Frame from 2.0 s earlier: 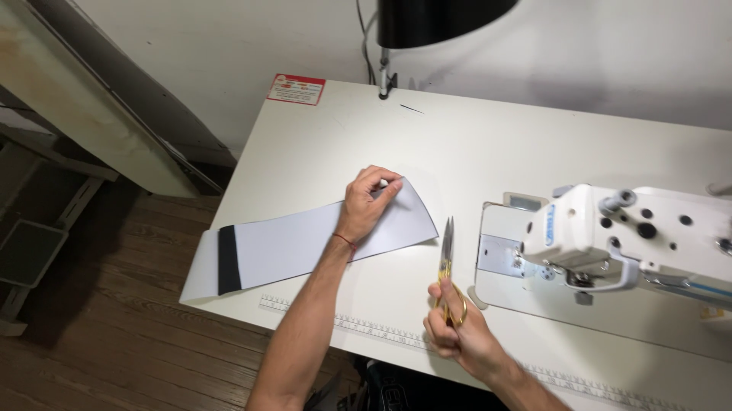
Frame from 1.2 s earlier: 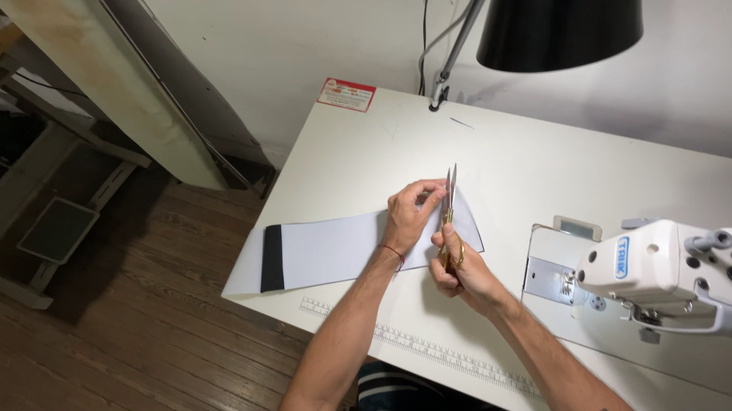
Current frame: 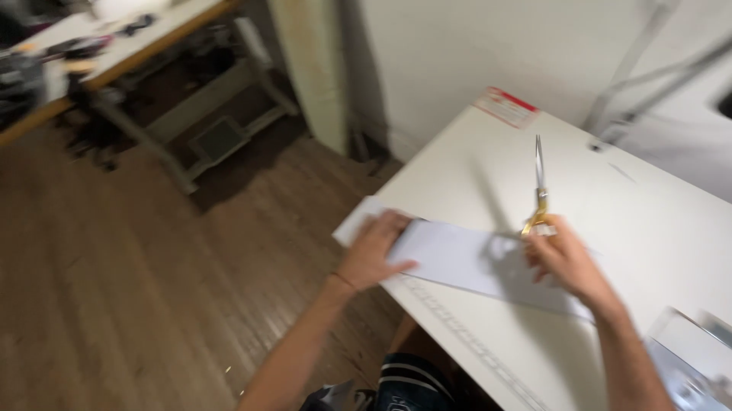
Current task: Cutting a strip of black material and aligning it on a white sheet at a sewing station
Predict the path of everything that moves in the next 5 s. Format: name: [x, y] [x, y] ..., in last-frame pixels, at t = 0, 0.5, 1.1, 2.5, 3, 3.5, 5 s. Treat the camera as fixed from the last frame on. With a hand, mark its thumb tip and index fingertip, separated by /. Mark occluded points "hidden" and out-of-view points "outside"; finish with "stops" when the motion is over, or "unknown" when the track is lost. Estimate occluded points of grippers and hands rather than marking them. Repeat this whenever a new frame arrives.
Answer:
gold-handled scissors: [541, 200] [517, 186] stops
black and white fabric strip: [463, 257] [458, 298] [463, 296] [487, 307] [569, 358] [572, 369] [555, 328]
left hand: [419, 268]/[411, 221] [444, 335]/[445, 257] [445, 323]/[443, 257] [498, 350]/[513, 287] outside outside outside
right hand: [528, 235]/[532, 231] [526, 204]/[540, 194] [447, 274]/[448, 237] [558, 338]/[543, 317] unknown

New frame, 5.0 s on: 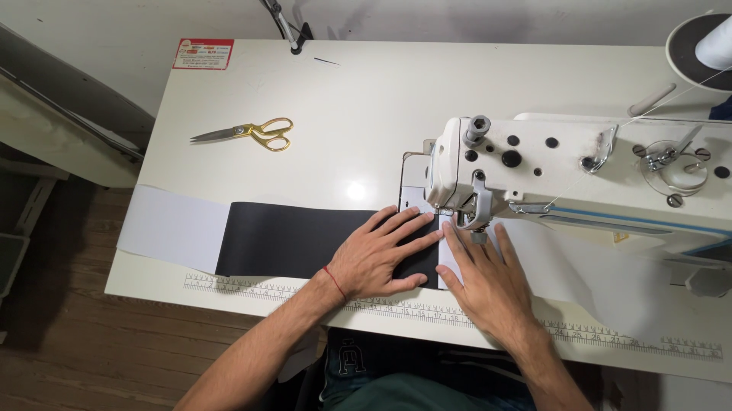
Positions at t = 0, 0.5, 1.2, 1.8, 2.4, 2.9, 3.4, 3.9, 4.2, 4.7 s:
left hand: [427, 279]/[443, 231] [418, 226]/[403, 172] [437, 268]/[437, 221] [432, 266]/[442, 221] [433, 265]/[442, 221] [425, 269]/[443, 238] stops
right hand: [440, 269]/[447, 223] [433, 263]/[443, 221] [431, 263]/[441, 221] [433, 260]/[444, 220] [432, 257]/[444, 218] [569, 252]/[571, 248] [658, 302]/[702, 281] [659, 300]/[702, 280] [661, 298]/[699, 279] [673, 291]/[669, 279]

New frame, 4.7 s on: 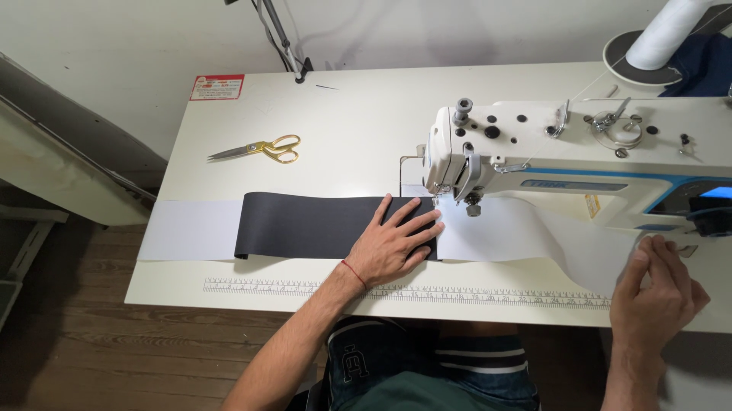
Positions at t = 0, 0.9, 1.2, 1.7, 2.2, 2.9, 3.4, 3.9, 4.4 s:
black and white fabric strip: [337, 227] [336, 227] [337, 228] [335, 223] [336, 219] [335, 212] [336, 201] [335, 195] [335, 188]
left hand: [428, 252]/[444, 225] [428, 251]/[441, 225] [426, 256]/[441, 223] [426, 253]/[440, 221] [426, 248]/[440, 216] [426, 238]/[427, 198] [426, 229]/[426, 191] [425, 220]/[428, 190] [427, 215]/[431, 184]
right hand: [646, 252]/[641, 244] [432, 259]/[431, 239] [432, 281]/[436, 248] [432, 276]/[435, 249] [434, 271]/[436, 246] [432, 262]/[436, 236] [427, 252]/[433, 228] [427, 244]/[432, 220] [429, 241]/[434, 216]

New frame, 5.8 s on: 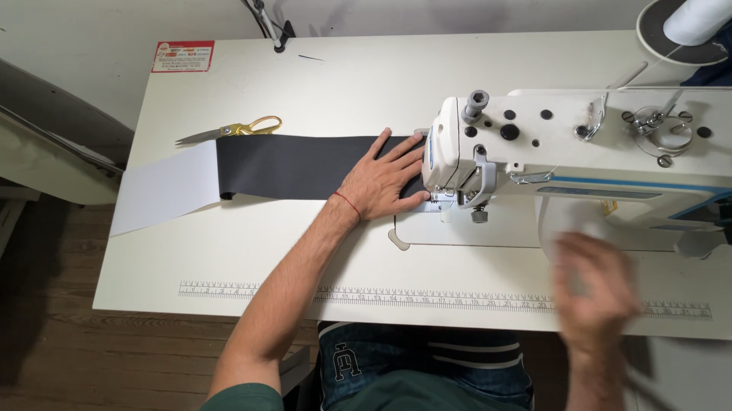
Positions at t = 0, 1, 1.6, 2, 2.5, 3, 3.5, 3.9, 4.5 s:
gold-handled scissors: [232, 130] [232, 130] [232, 130] [250, 137] [284, 190] [410, 275] [387, 240] [391, 229] [344, 206]
black and white fabric strip: [323, 167] [325, 162] [317, 178] [326, 191] [299, 183] [307, 188] [285, 227] [281, 226] [276, 223]
left hand: [429, 194]/[436, 158] [428, 189]/[438, 151] [436, 184]/[442, 147] [437, 175]/[442, 149] [452, 137]/[434, 122] [372, 124]/[363, 116] [343, 133]/[341, 129] [329, 129]/[335, 128] [332, 132]/[328, 125]
right hand: [559, 252]/[555, 247] [643, 265]/[652, 250] [333, 198]/[318, 184] [279, 136]/[269, 131] [296, 232]/[286, 196] [441, 265]/[401, 299] [407, 223]/[380, 262] [400, 218]/[382, 248] [365, 191]/[354, 235]

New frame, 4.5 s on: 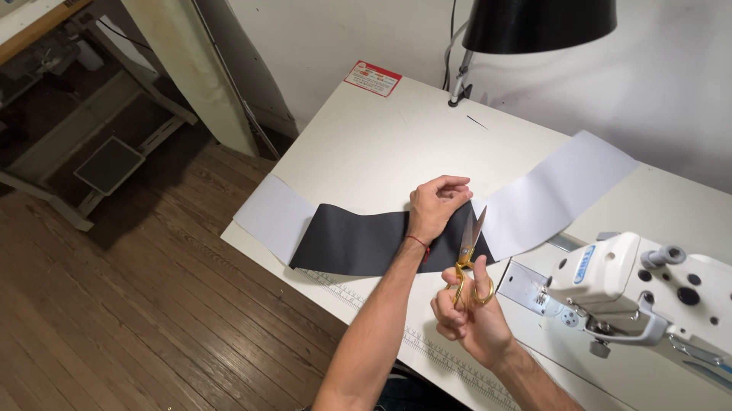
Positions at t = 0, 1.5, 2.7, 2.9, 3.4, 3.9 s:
gold-handled scissors: [465, 263] [472, 233] [385, 177] [394, 168] [409, 168] [409, 168]
black and white fabric strip: [387, 242] [400, 236] [388, 280] [379, 277] [379, 271] [351, 298]
left hand: [469, 191]/[468, 183] [461, 161]/[461, 161] [389, 302]/[379, 286] [388, 297]/[383, 283] [374, 308]/[372, 299] [246, 297]/[248, 294]
right hand: [484, 257]/[453, 288] [478, 211]/[464, 244] [398, 190]/[408, 177] [407, 181]/[419, 167] [363, 249]/[352, 225] [308, 305]/[305, 277]

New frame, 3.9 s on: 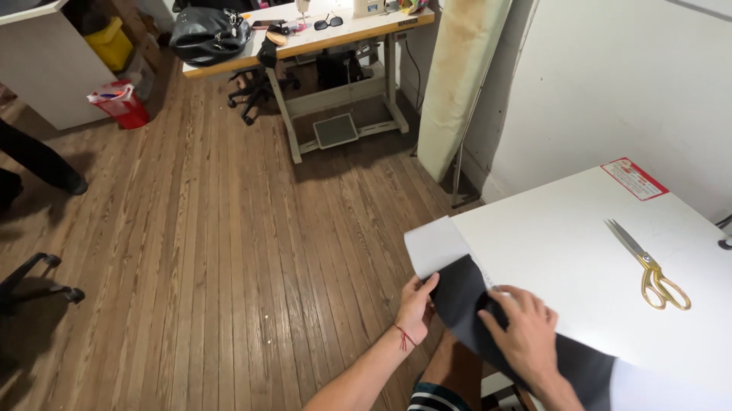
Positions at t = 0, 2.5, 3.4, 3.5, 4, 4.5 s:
black and white fabric strip: [520, 337] outside [605, 379] [605, 382] [597, 381] [600, 368]
left hand: [436, 273]/[433, 273] [533, 299]/[511, 257] outside outside outside outside

